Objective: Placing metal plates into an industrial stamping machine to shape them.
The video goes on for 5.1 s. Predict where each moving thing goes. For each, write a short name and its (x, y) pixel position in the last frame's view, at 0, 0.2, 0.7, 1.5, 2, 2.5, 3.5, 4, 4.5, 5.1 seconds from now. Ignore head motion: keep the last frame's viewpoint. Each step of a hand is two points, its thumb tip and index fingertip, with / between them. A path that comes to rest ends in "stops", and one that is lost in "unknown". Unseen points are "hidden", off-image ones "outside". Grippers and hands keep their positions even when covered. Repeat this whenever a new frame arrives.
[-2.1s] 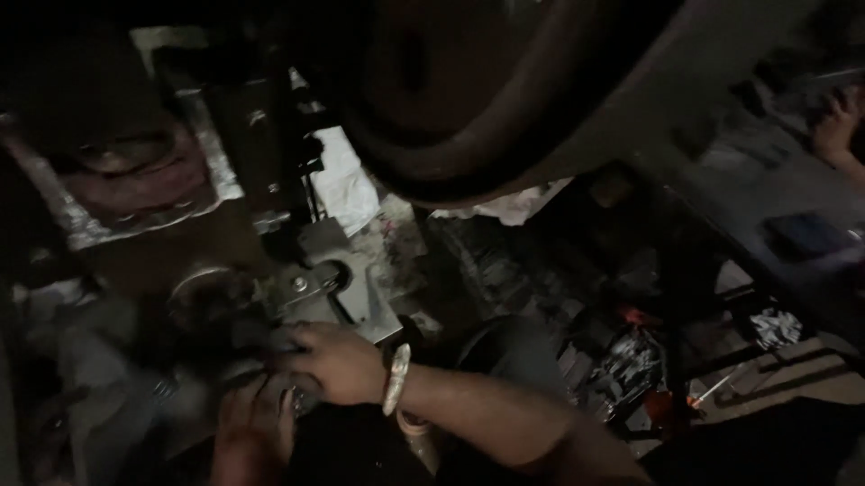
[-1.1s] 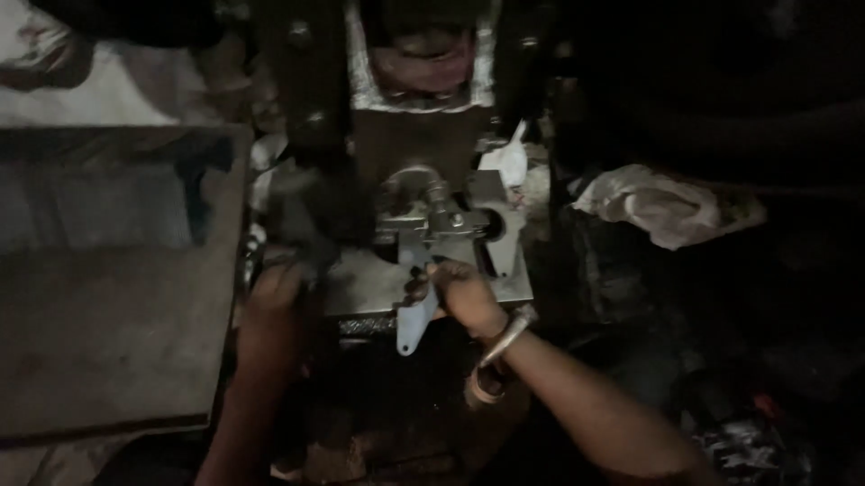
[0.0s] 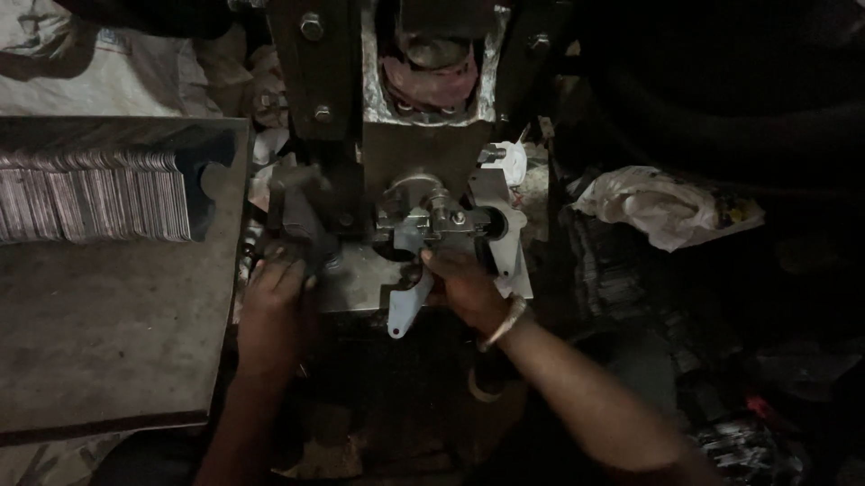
notched flat metal plate: (415, 277) (437, 293) (527, 240) (498, 224) (498, 224) (498, 224) hidden hidden hidden hidden
notched flat metal plate: (311, 240) (339, 252) (426, 262) (417, 261) (394, 315) (409, 277) (507, 236) (501, 232) (493, 227) (493, 227)
notched flat metal plate: hidden hidden hidden hidden hidden (303, 244) (417, 262) (421, 261) (403, 297) (407, 280)
left hand: (309, 281)/(304, 264) (337, 305)/(321, 298) (430, 311)/(426, 279) (423, 311)/(423, 284) (373, 323)/(377, 278) (303, 285)/(289, 261) (420, 309)/(419, 275) (422, 312)/(418, 284) (413, 326)/(401, 276) (305, 284)/(296, 266)
right hand: (427, 252)/(416, 267) (449, 265)/(442, 272) (542, 218)/(549, 222) (440, 301)/(422, 267) (425, 320)/(417, 305) (415, 246)/(411, 267) (527, 218)/(536, 210) (506, 231)/(512, 218) (427, 302)/(412, 281) (416, 253)/(408, 266)

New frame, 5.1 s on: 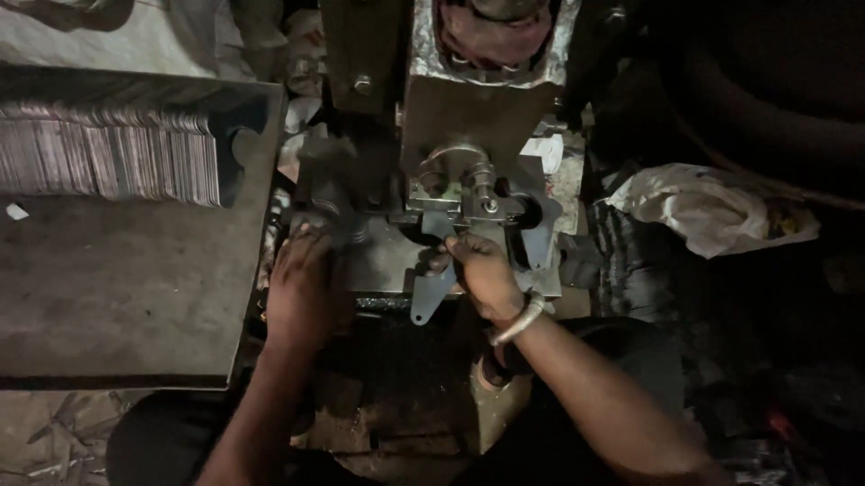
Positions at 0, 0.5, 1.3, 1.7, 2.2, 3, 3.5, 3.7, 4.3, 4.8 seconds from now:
notched flat metal plate: (441, 266) (441, 272) (534, 220) (541, 222) (541, 222) (541, 222) (541, 222) hidden hidden hidden
notched flat metal plate: (338, 219) (410, 259) (447, 247) (448, 249) (433, 282) (438, 272) (528, 265) (549, 234) (542, 218) (542, 218)
notched flat metal plate: hidden hidden hidden hidden (335, 214) (336, 222) (447, 251) (453, 252) (454, 251) (429, 281)
left hand: (338, 261)/(331, 242) (405, 314)/(401, 292) (446, 291)/(442, 267) (448, 297)/(446, 272) (376, 275)/(383, 257) (344, 272)/(340, 250) (445, 300)/(446, 269) (452, 303)/(454, 271) (454, 307)/(456, 272) (386, 290)/(374, 259)
right hand: (450, 239)/(440, 252) (452, 243)/(444, 252) (536, 203)/(545, 195) (484, 282)/(469, 251) (452, 299)/(444, 299) (453, 244)/(443, 258) (541, 257)/(543, 258) (574, 219)/(579, 219) (515, 257)/(508, 238) (457, 308)/(449, 291)

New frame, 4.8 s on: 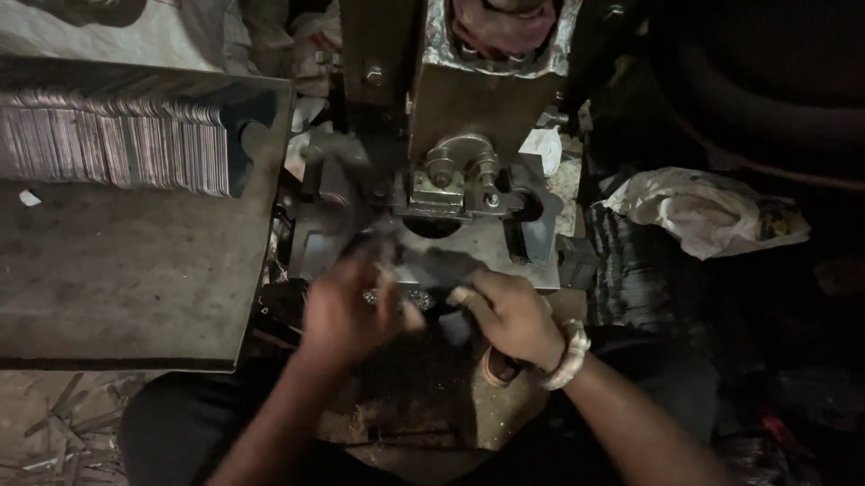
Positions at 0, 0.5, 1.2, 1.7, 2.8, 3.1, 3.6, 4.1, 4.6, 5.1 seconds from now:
notched flat metal plate: (435, 274) (447, 265) (485, 277) (544, 233) (550, 220) (550, 220) (550, 220) hidden hidden hidden
notched flat metal plate: hidden (345, 214) (446, 249) (461, 250) (457, 279) (448, 266) (448, 266) (560, 235) (549, 208) (549, 208)
notched flat metal plate: hidden hidden hidden hidden hidden (348, 215) (416, 245) (464, 244) (461, 245) (442, 286)
left hand: (394, 280)/(383, 250) (344, 259)/(344, 230) (437, 305)/(448, 272) (450, 302)/(455, 267) (348, 266)/(346, 242) (347, 264)/(343, 238) (408, 310)/(414, 285) (462, 295)/(465, 264) (459, 297)/(457, 266) (454, 317)/(444, 269)
right hand: (462, 300)/(455, 283) (463, 239)/(448, 252) (510, 263)/(511, 260) (558, 204)/(567, 198) (474, 256)/(460, 271) (465, 241)/(451, 252) (461, 240)/(450, 251) (579, 220)/(581, 216) (535, 233)/(535, 221) (466, 294)/(453, 267)

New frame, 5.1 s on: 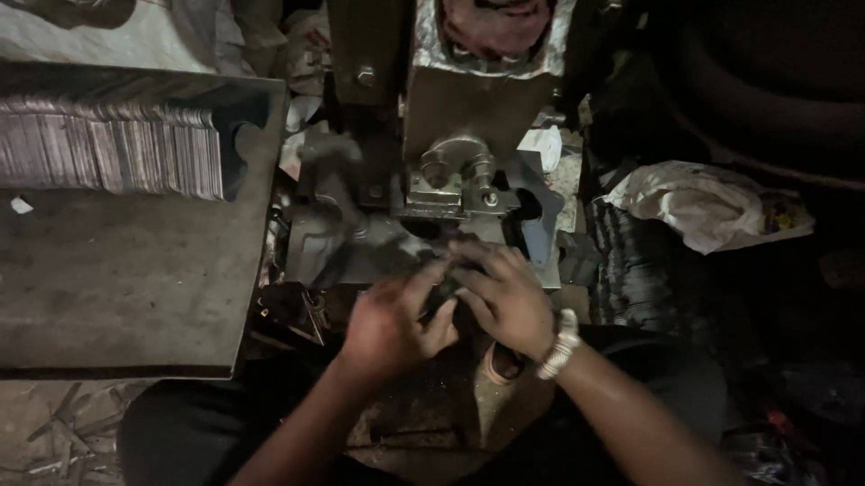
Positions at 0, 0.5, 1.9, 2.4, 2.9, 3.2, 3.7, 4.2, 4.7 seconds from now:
notched flat metal plate: (439, 281) (448, 262) (550, 213) (553, 212) (553, 212) (553, 212) (553, 212) hidden hidden
notched flat metal plate: hidden (348, 218) (459, 235) (458, 234) (459, 269) (448, 256) (445, 255) (556, 228) (552, 220)
notched flat metal plate: hidden hidden hidden hidden hidden (354, 207) (378, 229) (465, 235) (463, 235)
left hand: (453, 312)/(442, 263) (346, 261)/(338, 229) (463, 287)/(460, 253) (462, 290)/(460, 263) (357, 245)/(354, 230) (350, 259)/(346, 228) (369, 283)/(370, 270) (465, 287)/(466, 255) (458, 290)/(459, 263)
right hand: (464, 289)/(450, 261) (462, 233)/(449, 247) (566, 191)/(570, 184) (472, 284)/(461, 244) (470, 242)/(461, 260) (459, 226)/(448, 242) (458, 225)/(447, 239) (581, 215)/(586, 211) (558, 207)/(559, 195)

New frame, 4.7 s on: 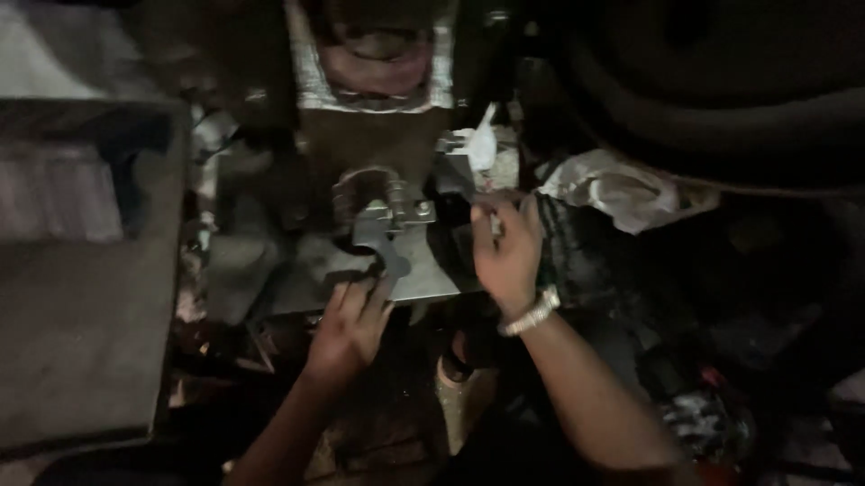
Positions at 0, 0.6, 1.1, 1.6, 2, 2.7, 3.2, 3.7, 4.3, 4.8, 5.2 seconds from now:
notched flat metal plate: (385, 252) (357, 314) (370, 273) (365, 276) (460, 258) (452, 215) (452, 215) (452, 215) (452, 215) hidden hidden
notched flat metal plate: hidden hidden (251, 240) (283, 257) (372, 255) (372, 254) (357, 315) (367, 275) (364, 274) (469, 252) (460, 222)
notched flat metal plate: hidden hidden hidden hidden hidden hidden hidden (251, 239) (246, 243) (375, 260) (375, 255)
left hand: (387, 309)/(385, 282) (341, 328)/(334, 280) (257, 293)/(246, 259) (288, 307)/(295, 265) (375, 307)/(373, 270) (382, 310)/(376, 274) (340, 328)/(334, 284) (254, 292)/(247, 262) (250, 281)/(248, 258) (374, 317)/(373, 284) (383, 308)/(376, 279)
right hand: (474, 215)/(474, 202) (383, 314)/(373, 292) (381, 240)/(374, 256) (377, 238)/(370, 254) (471, 239)/(483, 229) (438, 237)/(442, 225) (389, 316)/(383, 307) (379, 245)/(368, 262) (381, 248)/(370, 257) (483, 235)/(480, 240) (464, 195)/(477, 188)

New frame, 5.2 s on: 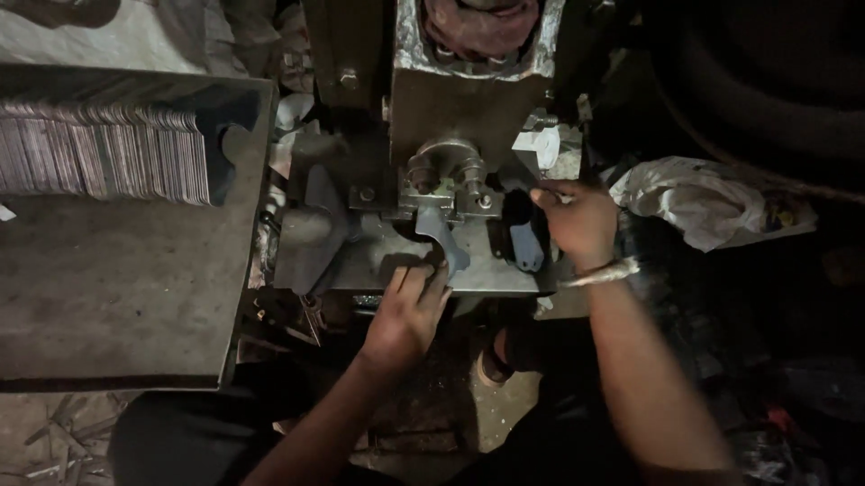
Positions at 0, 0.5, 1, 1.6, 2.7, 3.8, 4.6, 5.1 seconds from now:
notched flat metal plate: (445, 243) (438, 245) (425, 268) (431, 253) (540, 223) (529, 211) stops
notched flat metal plate: hidden hidden hidden (328, 208) (444, 245) (427, 278) (433, 262) (522, 258)
notched flat metal plate: hidden hidden hidden hidden hidden (323, 213) (334, 224) (442, 245)
left hand: (448, 295)/(445, 266) (443, 298)/(442, 268) (440, 307)/(438, 283) (329, 262)/(325, 240) (437, 297)/(440, 265) (360, 276)/(349, 275) (338, 268)/(343, 254) (436, 295)/(436, 262)
right hand: (534, 192)/(548, 186) (461, 272)/(459, 254) (452, 289)/(440, 259) (446, 230)/(429, 245) (558, 199)/(562, 195) (438, 293)/(441, 296) (446, 236)/(433, 251) (539, 250)/(542, 244)

